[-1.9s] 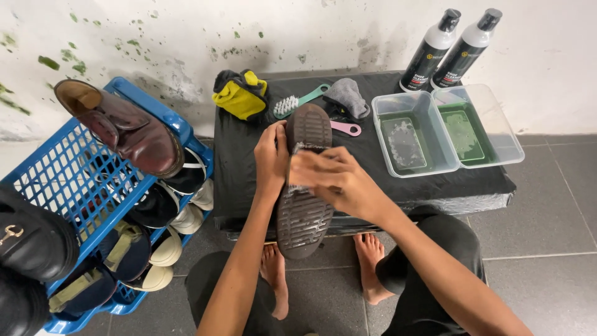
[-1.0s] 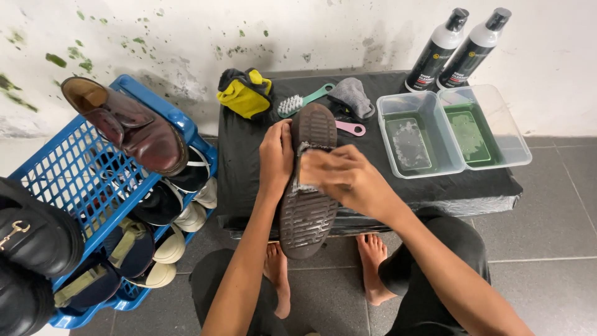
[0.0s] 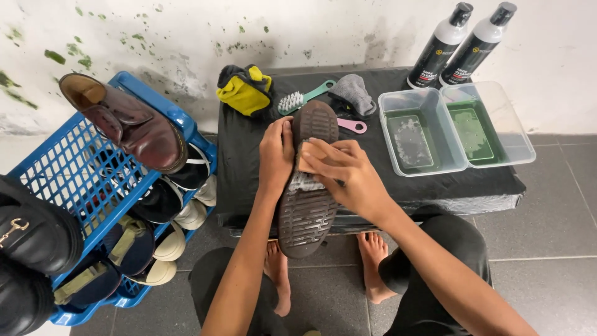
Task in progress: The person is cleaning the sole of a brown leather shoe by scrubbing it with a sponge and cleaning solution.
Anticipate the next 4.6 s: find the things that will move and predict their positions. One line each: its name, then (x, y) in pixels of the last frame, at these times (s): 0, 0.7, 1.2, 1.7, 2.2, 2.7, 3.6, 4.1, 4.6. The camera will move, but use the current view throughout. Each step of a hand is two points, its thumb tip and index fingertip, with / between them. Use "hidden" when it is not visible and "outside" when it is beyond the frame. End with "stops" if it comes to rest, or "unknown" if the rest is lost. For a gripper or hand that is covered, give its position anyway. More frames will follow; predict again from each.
wooden block scrub brush: (314, 159) (316, 158) (314, 161) (312, 161) (313, 151) (327, 151) (322, 161) (334, 160) (324, 169)
right hand: (318, 174)/(303, 160) (319, 174)/(312, 173) (316, 174)/(305, 168) (310, 172)/(299, 163) (313, 163)/(303, 156) (327, 168)/(318, 152) (323, 170)/(313, 157) (324, 170)/(328, 158) (321, 177)/(317, 172)

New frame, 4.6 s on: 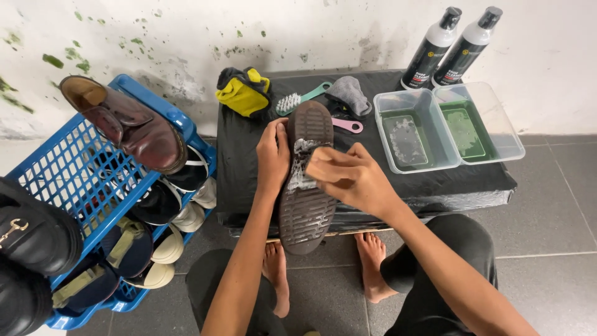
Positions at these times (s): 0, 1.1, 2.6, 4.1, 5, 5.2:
right hand: (320, 174)/(315, 169) (333, 173)/(318, 160) (318, 180)/(309, 170) (321, 178)/(306, 164) (326, 181)/(307, 169) (329, 177)/(309, 164)

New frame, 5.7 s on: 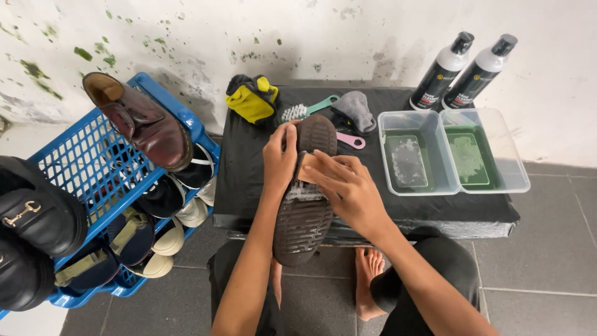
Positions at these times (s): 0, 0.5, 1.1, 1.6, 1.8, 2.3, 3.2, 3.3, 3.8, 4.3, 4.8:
wooden block scrub brush: (315, 170) (314, 178) (317, 173) (311, 173) (313, 173) (311, 180) (310, 182) (314, 170) (312, 182) (312, 174) (312, 169)
left hand: (292, 126)/(300, 121) (291, 125)/(301, 121) (290, 129)/(298, 127) (285, 130)/(294, 130) (292, 129)/(297, 125) (292, 129)/(296, 127) (287, 133)/(294, 132) stops
right hand: (323, 187)/(306, 171) (322, 188)/(305, 178) (330, 183)/(315, 175) (310, 186)/(302, 170) (310, 187)/(302, 166) (311, 194)/(297, 175) (310, 197)/(297, 180) (314, 186)/(302, 170) (313, 197)/(302, 178) (312, 191)/(298, 175) (317, 183)/(302, 167)

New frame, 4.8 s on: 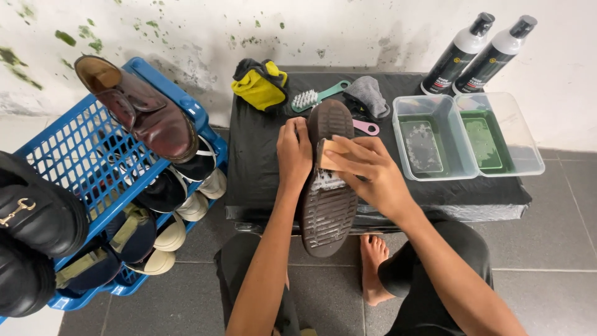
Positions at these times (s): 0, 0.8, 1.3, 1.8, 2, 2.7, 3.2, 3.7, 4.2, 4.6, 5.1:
wooden block scrub brush: (334, 156) (333, 165) (336, 156) (336, 151) (335, 164) (337, 154) (336, 157) (338, 155) (343, 161) (347, 157) (351, 158)
right hand: (339, 170)/(325, 154) (336, 178)/(324, 166) (337, 168)/(328, 161) (341, 160)/(327, 154) (341, 177)/(328, 169) (339, 166)/(328, 157) (339, 168)/(327, 160) (342, 170)/(328, 154) (343, 175)/(331, 163) (348, 171)/(336, 158) (349, 174)/(345, 160)

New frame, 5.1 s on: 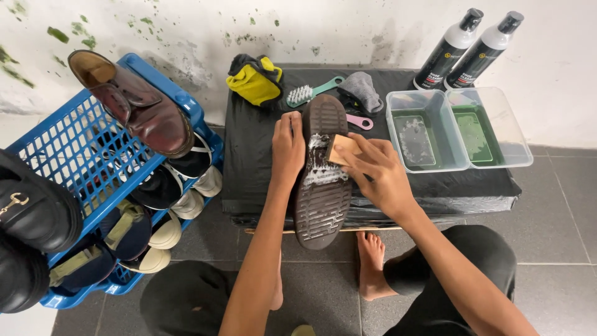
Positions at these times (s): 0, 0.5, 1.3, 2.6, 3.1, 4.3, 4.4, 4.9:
wooden block scrub brush: (345, 151) (345, 155) (339, 147) (348, 152) (346, 162) (328, 165) (324, 171) (331, 160)
right hand: (343, 167)/(339, 153) (346, 171)/(339, 151) (341, 162)/(332, 142) (346, 166)/(344, 145) (338, 175)/(341, 164) (333, 181)/(323, 169) (332, 185)/(316, 177) (342, 175)/(326, 172)

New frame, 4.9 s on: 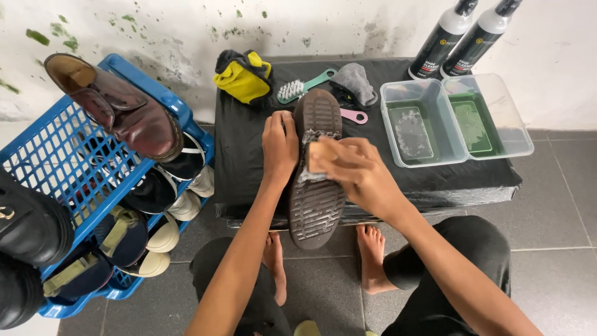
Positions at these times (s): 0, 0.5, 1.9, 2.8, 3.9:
wooden block scrub brush: (323, 157) (336, 164) (312, 167) (315, 167) (317, 156)
right hand: (334, 172)/(317, 169) (350, 174)/(334, 175) (316, 181)/(306, 176) (322, 180)/(312, 173) (322, 171)/(312, 161)

